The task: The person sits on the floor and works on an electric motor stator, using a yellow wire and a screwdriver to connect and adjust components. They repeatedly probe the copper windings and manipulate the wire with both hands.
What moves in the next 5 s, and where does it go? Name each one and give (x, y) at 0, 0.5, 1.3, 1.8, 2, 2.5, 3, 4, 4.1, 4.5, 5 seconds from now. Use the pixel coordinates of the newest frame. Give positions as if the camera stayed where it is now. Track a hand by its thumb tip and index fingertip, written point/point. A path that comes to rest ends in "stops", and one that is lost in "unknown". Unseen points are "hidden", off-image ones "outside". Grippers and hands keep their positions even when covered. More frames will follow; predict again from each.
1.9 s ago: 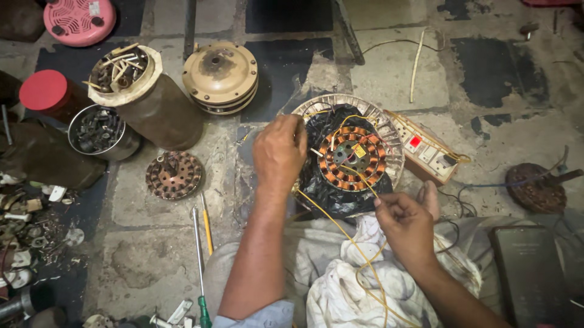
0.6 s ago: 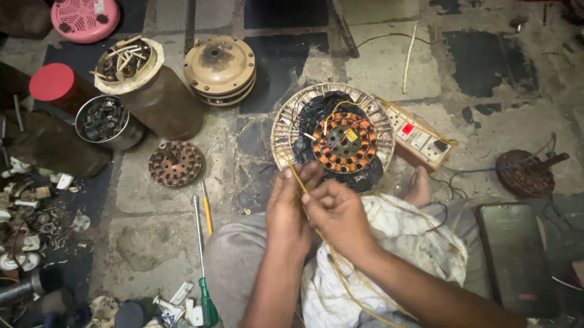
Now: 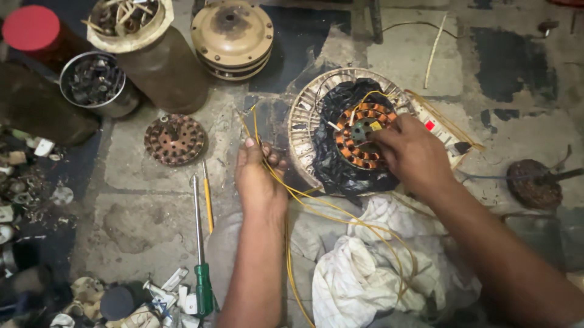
yellow wire: (306, 199) (307, 199) (307, 195) (306, 193) (308, 190) (310, 189) (306, 200) (314, 222) (314, 221) (303, 208) (332, 238)
left hand: (248, 140)/(257, 145) (254, 139)/(262, 143) (263, 137)/(270, 138) (266, 137)/(271, 139) (270, 135)/(276, 137) (275, 137)/(280, 138) (268, 148)/(274, 149) (281, 156)/(286, 160) (291, 164)/(295, 166) (269, 130)/(263, 124) (312, 177)/(313, 169)
right hand: (377, 147)/(371, 136) (376, 171)/(365, 158) (381, 163)/(371, 148) (340, 133)/(343, 125) (338, 131)/(344, 126) (325, 150)/(325, 143) (315, 164)/(314, 156) (307, 192)/(297, 186) (305, 190)/(300, 196) (402, 172)/(405, 176) (403, 196)/(408, 200)

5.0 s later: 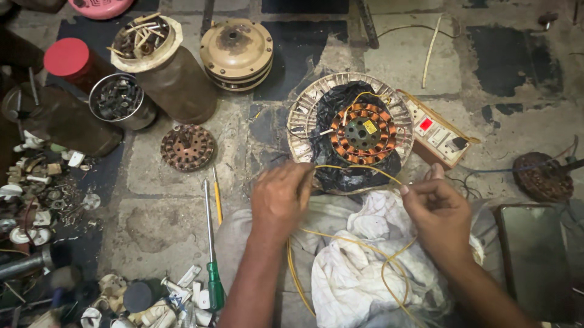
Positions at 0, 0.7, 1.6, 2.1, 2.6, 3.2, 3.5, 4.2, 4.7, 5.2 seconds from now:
yellow wire: (333, 237) (333, 203) (332, 199) (332, 200) (332, 200) (327, 190) (337, 190) (292, 195) (295, 192) (298, 186)
left hand: (309, 176)/(309, 167) (276, 108)/(271, 104) (282, 112)/(277, 108) (282, 113)/(279, 108) (282, 113)/(278, 109) (268, 99)/(264, 91) (290, 144)/(297, 145) (227, 136)/(230, 142) (231, 133)/(233, 141) (247, 126)/(249, 130)
right hand: (406, 191)/(411, 195) (398, 167)/(403, 170) (397, 167)/(401, 172) (399, 170)/(403, 172) (398, 168)/(402, 173) (414, 160)/(418, 170) (363, 167)/(372, 172) (471, 253)/(485, 226) (511, 288)/(581, 263) (387, 173)/(408, 149)

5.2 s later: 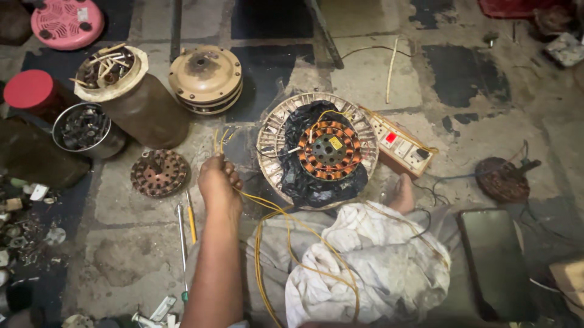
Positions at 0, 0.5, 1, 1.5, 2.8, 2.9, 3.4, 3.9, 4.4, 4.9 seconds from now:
yellow wire: (272, 208) (281, 210) (260, 216) (236, 213) (87, 191) (124, 188) (247, 167) (246, 164) stops
yellow-handled tester screwdriver: hidden hidden hidden hidden hidden hidden (356, 309) (365, 281) (383, 164) (354, 145)
left hand: (218, 152)/(221, 156) (225, 149)/(226, 153) (196, 151)/(196, 166) (168, 142)/(176, 157) outside outside/(6, 161) (191, 114)/(198, 116) (199, 113)/(206, 116) (205, 111)/(208, 118) (208, 110)/(210, 114)
right hand: (356, 190)/(374, 165) (331, 229)/(338, 203) outside (538, 276)/(539, 272) (347, 310)/(352, 310) (349, 312)/(358, 313) (353, 300)/(349, 309) (367, 307)/(360, 284) (362, 154)/(358, 147) (360, 150)/(340, 138)

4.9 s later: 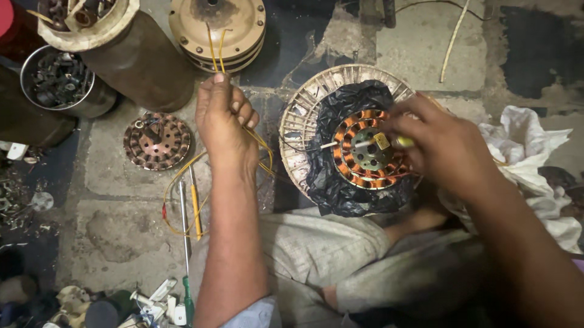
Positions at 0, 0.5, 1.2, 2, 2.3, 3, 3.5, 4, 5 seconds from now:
yellow-handled tester screwdriver: (400, 141) (386, 134) (429, 171) (401, 175) (407, 171) (405, 165) (406, 162) (407, 164) (444, 147)
left hand: (218, 75)/(222, 79) (225, 75)/(227, 81) (225, 74)/(229, 79) (230, 70)/(233, 75) (232, 71)/(235, 77) (234, 73)/(236, 80) (234, 76)/(235, 84) (236, 77)/(238, 84) (233, 77)/(233, 87)
right hand: (406, 148)/(383, 130) (384, 130)/(365, 113) (387, 162)/(397, 158) (369, 171)/(373, 164) (372, 167)/(376, 162) (370, 163)/(371, 158) (370, 161)/(372, 156) (370, 161)/(371, 156) (407, 136)/(412, 135)

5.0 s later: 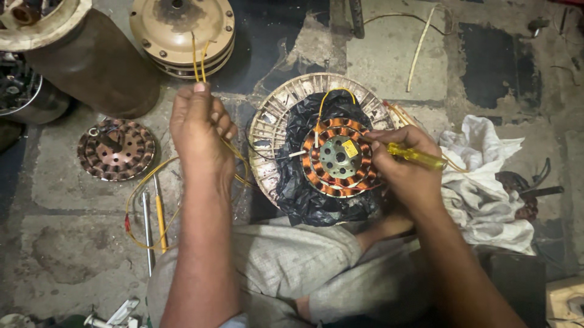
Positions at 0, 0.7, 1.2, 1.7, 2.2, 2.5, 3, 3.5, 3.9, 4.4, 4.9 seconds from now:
yellow wire: (239, 155) (240, 155) (241, 157) (241, 155) (241, 155) (242, 156) (241, 154) (211, 167) (219, 172) (270, 221) (267, 221)
yellow-handled tester screwdriver: (411, 155) (420, 160) (419, 164) (421, 161) (412, 159) (410, 159) (412, 162) (329, 267) (337, 207) (448, 193) (439, 188)
left hand: (200, 83)/(201, 93) (202, 83)/(202, 91) (203, 82)/(203, 91) (203, 84)/(204, 90) (204, 84)/(204, 91) (203, 81)/(202, 90) (201, 81)/(202, 88) (258, 168)/(271, 169) (247, 188)/(252, 184) (212, 117)/(204, 108) (252, 123)/(248, 122)
right hand: (376, 144)/(381, 143) (381, 153)/(390, 152) (380, 155)/(387, 154) (380, 153)/(387, 153) (381, 146)/(388, 146) (380, 146)/(385, 146) (380, 148)/(387, 148) (304, 239)/(302, 209) (320, 210)/(318, 207) (423, 193)/(422, 181) (417, 188)/(417, 176)

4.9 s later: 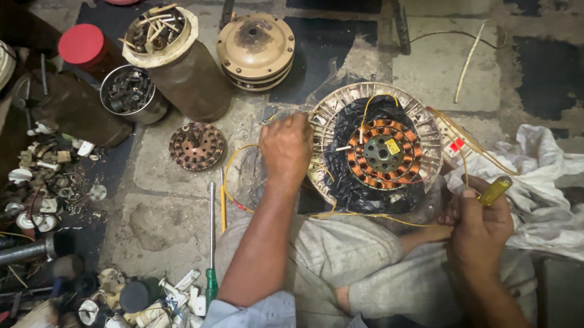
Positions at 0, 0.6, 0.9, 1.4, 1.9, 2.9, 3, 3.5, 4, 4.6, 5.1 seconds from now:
yellow wire: (315, 214) (325, 215) (327, 215) (329, 214) (329, 215) (331, 214) (336, 213) stops
yellow-handled tester screwdriver: (493, 193) (461, 179) (459, 179) (466, 174) stops
left hand: (306, 126)/(303, 125) (303, 128)/(298, 128) (303, 127)/(298, 128) (303, 129)/(298, 125) (303, 130)/(299, 129) (310, 129)/(309, 124) (327, 146)/(324, 143) (339, 165)/(340, 161) (336, 169)/(337, 164) stops
right hand: (467, 192)/(467, 181) (447, 174)/(447, 167) (446, 176)/(448, 166) (449, 173)/(448, 170) (450, 170)/(446, 169) (450, 172)/(448, 167) (450, 172)/(448, 168) (447, 171)/(445, 167) (449, 172)/(448, 167) stops

